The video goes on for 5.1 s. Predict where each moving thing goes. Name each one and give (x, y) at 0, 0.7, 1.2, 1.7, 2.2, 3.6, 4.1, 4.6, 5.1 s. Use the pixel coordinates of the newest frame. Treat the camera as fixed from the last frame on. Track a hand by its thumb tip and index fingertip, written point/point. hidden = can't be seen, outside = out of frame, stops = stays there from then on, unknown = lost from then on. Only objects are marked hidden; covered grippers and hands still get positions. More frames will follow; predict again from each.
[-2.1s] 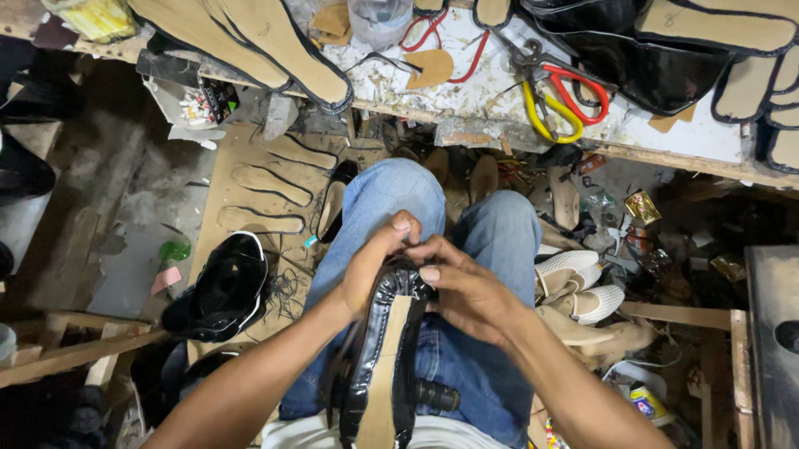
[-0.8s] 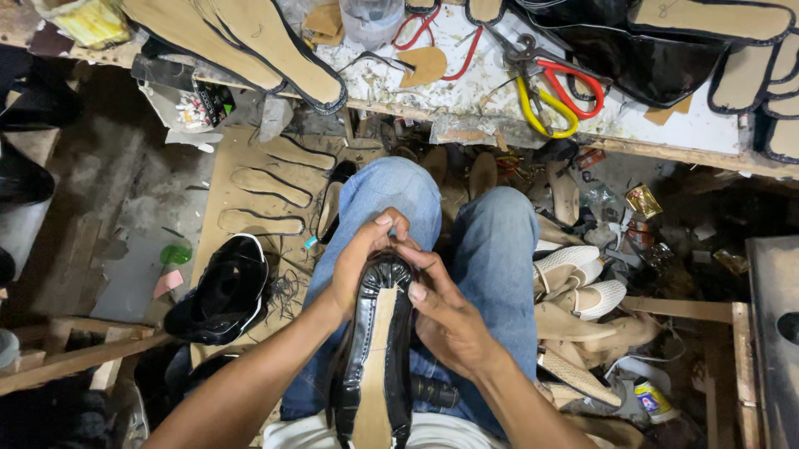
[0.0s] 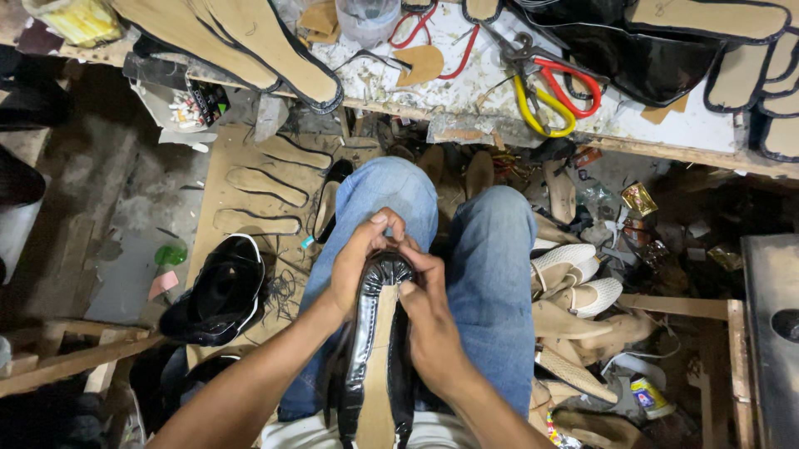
black shoe on a wooden last: (378, 353) (385, 347) (386, 305) (429, 244) (454, 247) (448, 248) (464, 237) (468, 239) (456, 245)
cobbler's hammer with black-wrapped handle: (421, 391) (421, 391) (421, 391) (421, 391) (362, 367) (475, 242) (505, 310) (457, 269) (545, 318)
left hand: (379, 221)/(395, 241) (389, 212)/(404, 234) (368, 179)/(395, 207) (413, 250)/(409, 197) (416, 238)/(412, 204) (425, 268)/(421, 208) (420, 266)/(412, 198) (417, 255)/(413, 198) (412, 237)/(409, 198)
right hand: (405, 291)/(397, 256) (420, 276)/(408, 250) (379, 332)/(425, 253) (448, 300)/(445, 218) (369, 394)/(366, 356) (479, 259)/(472, 229) (488, 287)/(479, 265) (449, 276)/(443, 243) (519, 311)/(502, 288)

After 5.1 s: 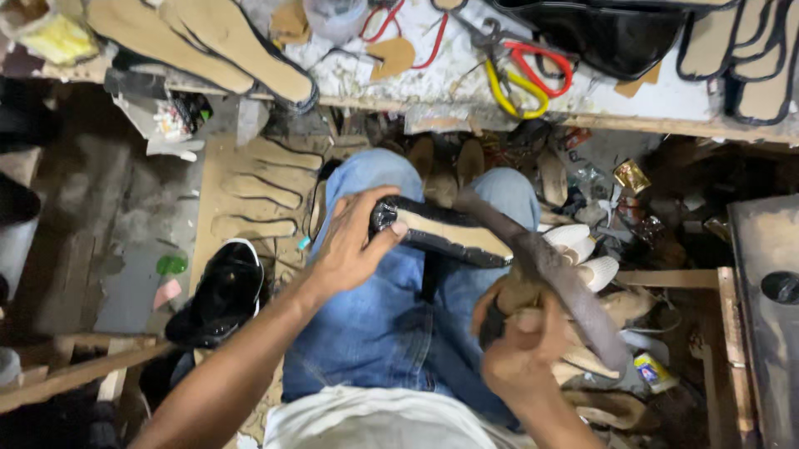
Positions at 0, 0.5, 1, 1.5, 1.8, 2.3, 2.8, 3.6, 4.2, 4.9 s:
black shoe on a wooden last: (442, 232) (447, 236) (432, 234) (442, 233) (448, 229) (445, 165) (401, 183) (417, 201) (406, 243) (394, 219)
cobbler's hammer with black-wrapped handle: (522, 293) (464, 264) (485, 258) (481, 300) (642, 307) (433, 355) (372, 386) stops
left hand: (398, 227)/(393, 189) (390, 231)/(388, 194) (395, 246)/(387, 200) (392, 240)/(388, 198) (450, 268)/(450, 185) (428, 216)/(394, 168) (363, 171)/(411, 170) (289, 168)/(379, 138) (346, 169)/(399, 180) (303, 158)/(354, 155)
right hand: (499, 290)/(485, 269) (464, 280)/(459, 254) (470, 262)/(466, 251) (473, 299)/(485, 253) (624, 310)/(624, 269) (422, 372)/(420, 327) (447, 298)/(444, 274) (453, 301)/(471, 256) (400, 331)/(459, 250) (413, 297)/(458, 219)

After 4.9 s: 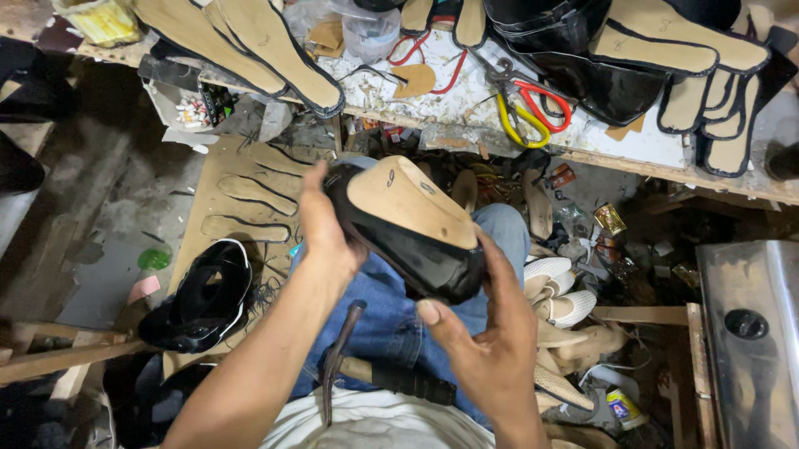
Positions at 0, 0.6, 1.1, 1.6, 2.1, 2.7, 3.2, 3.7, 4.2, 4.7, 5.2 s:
black shoe on a wooden last: (404, 228) (387, 212) (504, 198) (507, 204) (545, 193) (556, 253) (596, 244) (380, 201) (348, 178) (341, 171) (360, 167)
dark metal pincers: (507, 90) (507, 90) (507, 90) (507, 90) (507, 90) (507, 90) (507, 90) (507, 90) (507, 90) (503, 90) (559, 100)
left hand: (320, 164)/(367, 168) (264, 126)/(351, 109) (423, 277)/(428, 210) (412, 268)/(410, 230) (418, 262)/(411, 208) (486, 319)/(477, 221) (418, 275)/(447, 214) (318, 180)/(399, 171) (356, 164)/(301, 83) (294, 75)/(346, 94) (361, 90)/(388, 107)
right hand: (423, 297)/(470, 229) (437, 302)/(448, 253) (488, 270)/(478, 235) (479, 270)/(483, 233) (476, 276)/(486, 230) (472, 305)/(462, 264) (467, 286)/(485, 253) (410, 271)/(429, 234) (462, 171)/(466, 147) (509, 107)/(525, 84) (547, 122)/(560, 112)

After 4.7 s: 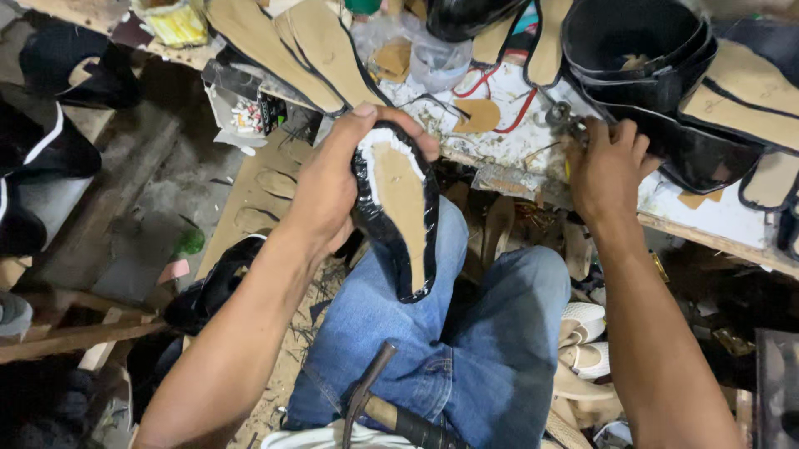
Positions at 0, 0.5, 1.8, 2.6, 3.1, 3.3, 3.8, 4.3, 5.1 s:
black shoe on a wooden last: (397, 210) (421, 210) (371, 199) (511, 246) (466, 280) (472, 301) (480, 306) (487, 307) (497, 301)
dark metal pincers: (568, 127) (645, 163) (490, 215) (562, 145) stops
tan cardboard strip: hidden hidden hidden hidden hidden hidden hidden (684, 246) (579, 276)
left hand: (365, 108)/(414, 131) (434, 135)/(456, 149) (342, 110)/(366, 93) (508, 314)/(493, 202) (425, 321)/(425, 253) (432, 327)/(436, 262) (440, 326)/(447, 266) (444, 328)/(464, 269) (435, 172)/(428, 143)
right hand: (570, 145)/(591, 123) (622, 181)/(637, 171) (480, 225)/(481, 216) (564, 227)/(552, 192) (681, 248)/(658, 266) (719, 187)/(729, 183) (738, 178)/(747, 179) (671, 253)/(682, 244) (542, 284)/(539, 276)

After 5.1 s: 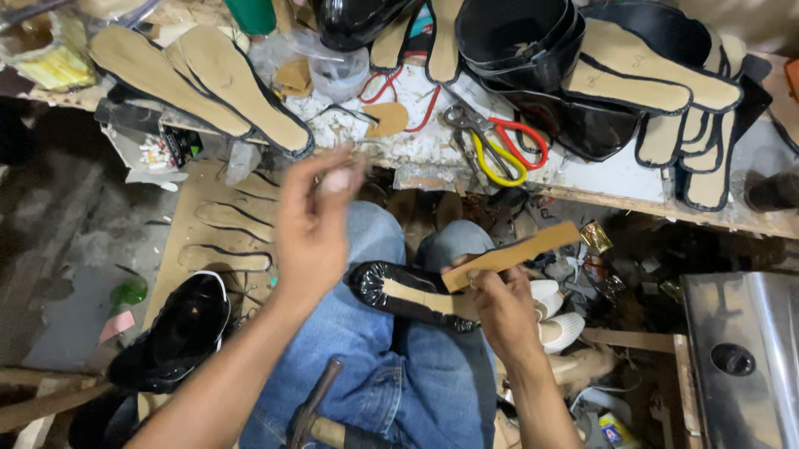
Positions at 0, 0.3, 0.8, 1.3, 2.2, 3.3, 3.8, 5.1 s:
black shoe on a wooden last: (416, 296) (416, 296) (414, 299) (425, 302) (426, 297) (364, 349) (272, 269) hidden
tan cardboard strip: (512, 256) (504, 252) (418, 301) (433, 307) (437, 299) hidden hidden hidden
left hand: (341, 179)/(330, 152) (419, 313)/(433, 240) (396, 309)/(390, 267) (392, 292)/(387, 271) (419, 343)/(452, 269) (371, 281)/(377, 274) (251, 278)/(265, 271) (334, 212)/(346, 206)
right hand: (481, 270)/(477, 262) (510, 268)/(491, 254) (439, 309)/(432, 289) (447, 314)/(452, 272) (462, 284)/(486, 252) (444, 255)/(437, 216) (409, 227)/(399, 212) (500, 209)/(490, 194)

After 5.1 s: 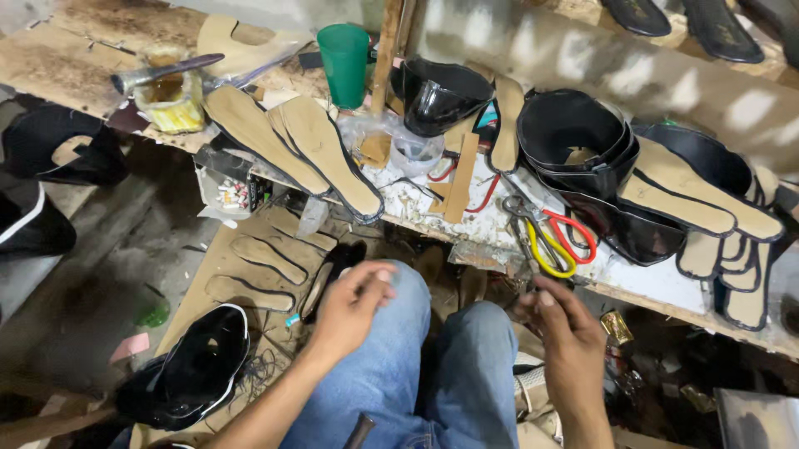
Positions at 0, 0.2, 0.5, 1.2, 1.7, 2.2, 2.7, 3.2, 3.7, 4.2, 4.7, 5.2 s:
bare wooden shoe last: hidden hidden hidden outside outside outside outside outside outside outside (489, 365) (450, 376)
left hand: (386, 276)/(396, 270) (379, 243)/(389, 237) (350, 206)/(350, 188) (419, 285)/(422, 276) (427, 293)/(430, 283) (422, 285)/(423, 277) (412, 282)/(415, 273) (415, 290)/(412, 287) (421, 293)/(420, 285) (437, 299)/(437, 290) (471, 344)/(469, 333) (399, 279)/(415, 263)
right hand: (546, 298)/(536, 281) (585, 331)/(575, 315) (562, 357)/(553, 344) (611, 366)/(605, 353) (550, 405)/(545, 388) (640, 285)/(662, 267) (569, 300)/(572, 272) outside (584, 440)/(579, 445) (603, 420)/(590, 406) (518, 319)/(503, 303) (464, 425)/(461, 361)

